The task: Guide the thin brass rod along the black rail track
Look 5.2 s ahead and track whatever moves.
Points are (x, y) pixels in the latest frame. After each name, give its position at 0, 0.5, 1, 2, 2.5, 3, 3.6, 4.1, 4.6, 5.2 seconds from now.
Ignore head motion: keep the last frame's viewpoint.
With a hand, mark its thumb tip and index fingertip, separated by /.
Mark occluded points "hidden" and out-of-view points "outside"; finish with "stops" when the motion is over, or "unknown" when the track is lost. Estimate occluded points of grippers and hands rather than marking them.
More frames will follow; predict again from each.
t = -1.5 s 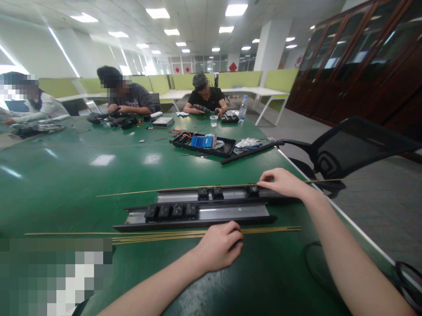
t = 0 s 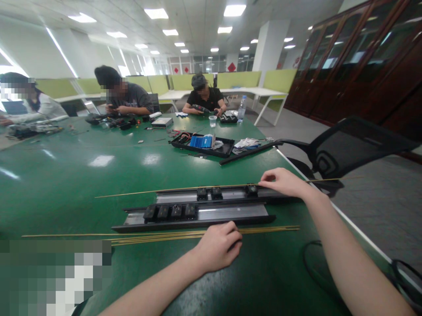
right hand: (259, 183)/(262, 186) (259, 183)/(262, 186) (260, 183)/(263, 186) (264, 183)/(267, 186) (267, 183)/(270, 186) (269, 183)/(273, 186) (270, 183)/(273, 186) (279, 182)/(281, 185) (286, 183)/(289, 185) (292, 182)/(294, 184)

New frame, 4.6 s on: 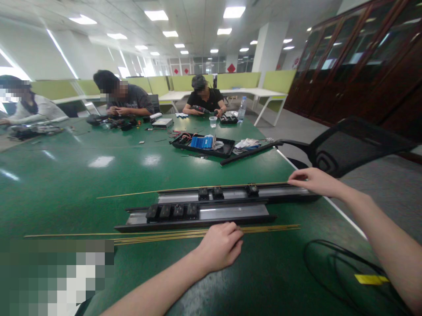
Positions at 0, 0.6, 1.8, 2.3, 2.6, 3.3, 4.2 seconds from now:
right hand: (287, 182)/(290, 185) (292, 182)/(294, 184) (302, 181)/(303, 183) (306, 181)/(307, 183) (308, 181)/(309, 183) (311, 180)/(312, 183) (318, 180)/(318, 182)

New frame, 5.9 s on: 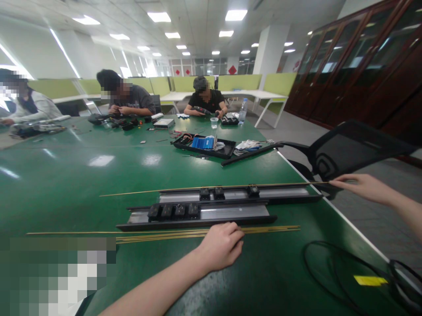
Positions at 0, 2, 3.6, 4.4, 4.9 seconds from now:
right hand: (330, 181)/(335, 183) (340, 181)/(342, 182) unknown

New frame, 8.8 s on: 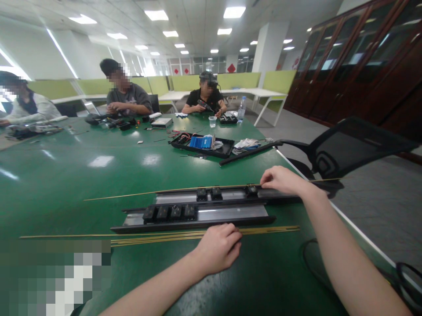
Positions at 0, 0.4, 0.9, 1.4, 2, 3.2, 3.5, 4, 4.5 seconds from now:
right hand: (264, 186)/(262, 187) (264, 186)/(262, 187) (263, 186)/(262, 188) (257, 185)/(258, 188) (256, 185)/(256, 188) (264, 184)/(265, 187) (267, 184)/(267, 187) (268, 184)/(268, 187) (273, 185)/(274, 187)

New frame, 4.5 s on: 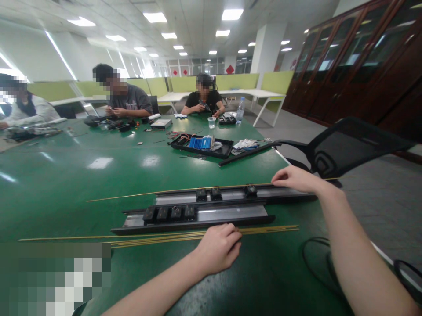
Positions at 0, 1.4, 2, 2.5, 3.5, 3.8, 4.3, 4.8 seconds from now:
right hand: (272, 185)/(273, 186) (292, 181)/(292, 181) (296, 182)/(296, 183) (304, 181)/(304, 182) (316, 180)/(319, 181) (319, 179)/(322, 180) (329, 178)/(331, 178) (330, 177)/(335, 177)

